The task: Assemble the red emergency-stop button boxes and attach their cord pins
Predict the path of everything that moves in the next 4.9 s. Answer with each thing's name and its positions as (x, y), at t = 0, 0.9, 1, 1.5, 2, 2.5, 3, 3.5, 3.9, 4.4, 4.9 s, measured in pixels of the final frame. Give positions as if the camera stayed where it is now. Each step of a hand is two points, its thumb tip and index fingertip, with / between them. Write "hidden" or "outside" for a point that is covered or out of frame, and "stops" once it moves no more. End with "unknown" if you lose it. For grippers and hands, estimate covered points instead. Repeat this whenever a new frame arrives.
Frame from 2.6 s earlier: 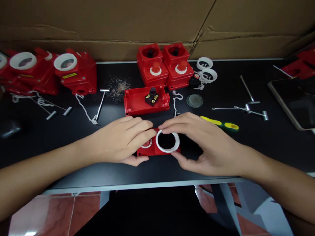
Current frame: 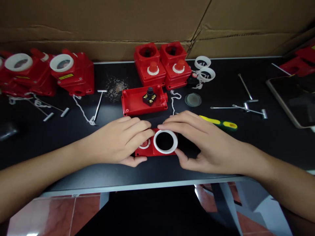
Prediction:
red box cover with button: (153, 144) (153, 143) (152, 143) (153, 143) (155, 144) (158, 138) (155, 145) stops
white threaded ring: (165, 141) (166, 141) (165, 140) (166, 140) (167, 142) (168, 150) (168, 148) (166, 144) stops
left hand: (146, 153)/(154, 136) (149, 157)/(151, 135) (150, 158)/(152, 135) (148, 158)/(152, 135) (150, 153)/(155, 126) (148, 145)/(159, 141) (151, 160)/(153, 139) (151, 159)/(151, 136) stops
right hand: (175, 148)/(159, 130) (175, 154)/(161, 132) (174, 154)/(161, 133) (173, 153)/(163, 134) (167, 142)/(164, 130) (166, 150)/(158, 135) (172, 170)/(159, 130) (167, 167)/(169, 134) (176, 153)/(158, 136) (173, 154)/(159, 133) (171, 158)/(159, 129)

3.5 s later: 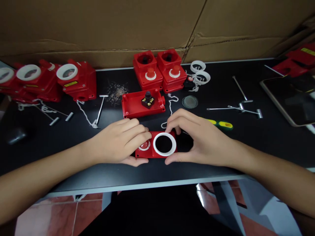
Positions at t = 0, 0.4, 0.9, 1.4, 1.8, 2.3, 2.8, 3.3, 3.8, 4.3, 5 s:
right hand: (165, 166)/(167, 135) (174, 152)/(156, 136) (171, 153)/(157, 134) (170, 157)/(158, 131) (170, 155)/(158, 129) (172, 152)/(156, 133) (172, 154)/(156, 134) (171, 156)/(156, 129) (173, 154)/(156, 131) (174, 154)/(155, 132) (172, 159)/(157, 134)

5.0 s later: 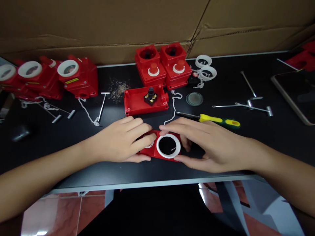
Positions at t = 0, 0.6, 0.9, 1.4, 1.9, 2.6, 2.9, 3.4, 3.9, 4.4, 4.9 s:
red box cover with button: (157, 146) (161, 148) (158, 170) (152, 166) (152, 155) stops
white threaded ring: (168, 146) (172, 153) (169, 179) (161, 168) (161, 157) stops
red box base with switch: (146, 100) (146, 100) (146, 100) (146, 100) (146, 100) (146, 100) (146, 100) (146, 100) (146, 100) (150, 115) (152, 123)
black plate with red-labelled button: hidden (130, 125) (130, 125) (130, 125) (132, 126) (133, 127) (138, 127) (158, 88) (153, 92) (157, 108) (159, 115)
left hand: (152, 159)/(149, 140) (151, 161)/(149, 142) (150, 185)/(145, 160) (150, 180)/(144, 156) (133, 129)/(126, 132) (132, 128)/(129, 126) (134, 127)/(135, 126) (151, 85)/(148, 86) (149, 90)/(146, 91) (154, 105)/(150, 107) (158, 112)/(157, 114)
right hand: (175, 158)/(159, 132) (187, 141)/(175, 117) (186, 130)/(177, 123) (176, 149)/(173, 147) (179, 137)/(176, 135) (181, 133)/(178, 132) (179, 132)/(181, 131) (184, 127)/(181, 122) (205, 91)/(198, 93) (191, 105)/(188, 100) (195, 104)/(191, 98)

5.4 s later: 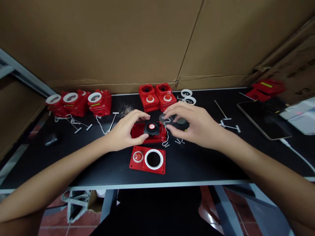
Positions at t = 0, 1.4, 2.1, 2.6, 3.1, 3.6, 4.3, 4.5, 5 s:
red box cover with button: (148, 159) (148, 159) (148, 163) (150, 166) (157, 145) (147, 120) (149, 129) (149, 129) (147, 132)
white threaded ring: (154, 159) (154, 159) (156, 164) (157, 167) (161, 146) (147, 112) (153, 125) (153, 124) (151, 130)
red box base with switch: (148, 133) (147, 132) (148, 132) (148, 132) (148, 132) (148, 132) (149, 138) (149, 139) (148, 142)
clear glass disc: (165, 119) (151, 127) (151, 125) (151, 125) (151, 125) (152, 126) (153, 126) (153, 125) (151, 130)
left hand: (147, 134)/(148, 120) (146, 136)/(147, 120) (140, 167)/(141, 158) (135, 172)/(143, 151) (143, 158)/(142, 131) (138, 133)/(135, 112) (142, 140)/(142, 123) (141, 141)/(143, 122) (136, 142)/(153, 132)
right hand: (167, 126)/(164, 121) (151, 133)/(151, 118) (166, 141)/(175, 143) (168, 138)/(178, 141) (183, 120)/(172, 116) (162, 137)/(159, 104) (161, 140)/(158, 120) (160, 139)/(157, 120) (158, 144)/(154, 125)

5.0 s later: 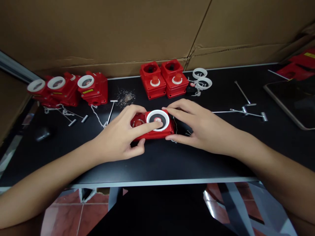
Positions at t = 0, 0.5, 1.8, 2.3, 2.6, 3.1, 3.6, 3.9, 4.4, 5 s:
white threaded ring: (157, 121) (157, 119) (152, 116) (152, 118) (153, 117) stops
small silver screw: (176, 139) (176, 139) (176, 139) (176, 139) (176, 139) (175, 141) (175, 143) (174, 144) (173, 137) (171, 127)
left hand: (140, 135)/(160, 124) (144, 134)/(157, 123) (142, 130)/(154, 121) (141, 131)/(154, 123) (142, 131)/(154, 123) (143, 133)/(153, 120) (146, 136)/(150, 104) stops
right hand: (166, 137)/(160, 114) (176, 123)/(170, 100) (166, 134)/(162, 110) (168, 134)/(161, 110) (187, 126)/(185, 127) (179, 142)/(177, 146) (179, 141)/(177, 146) (178, 143)/(173, 146) (186, 134)/(181, 138) (176, 126)/(175, 129)

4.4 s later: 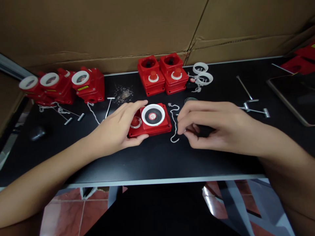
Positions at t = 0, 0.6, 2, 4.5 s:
small silver screw: (172, 135) (170, 125) stops
left hand: (144, 134)/(150, 104) (145, 134)/(149, 103) (143, 134)/(148, 109) (143, 132)/(149, 112)
right hand: (185, 132)/(180, 136) (175, 124)/(174, 127) (177, 124)/(174, 124) unknown

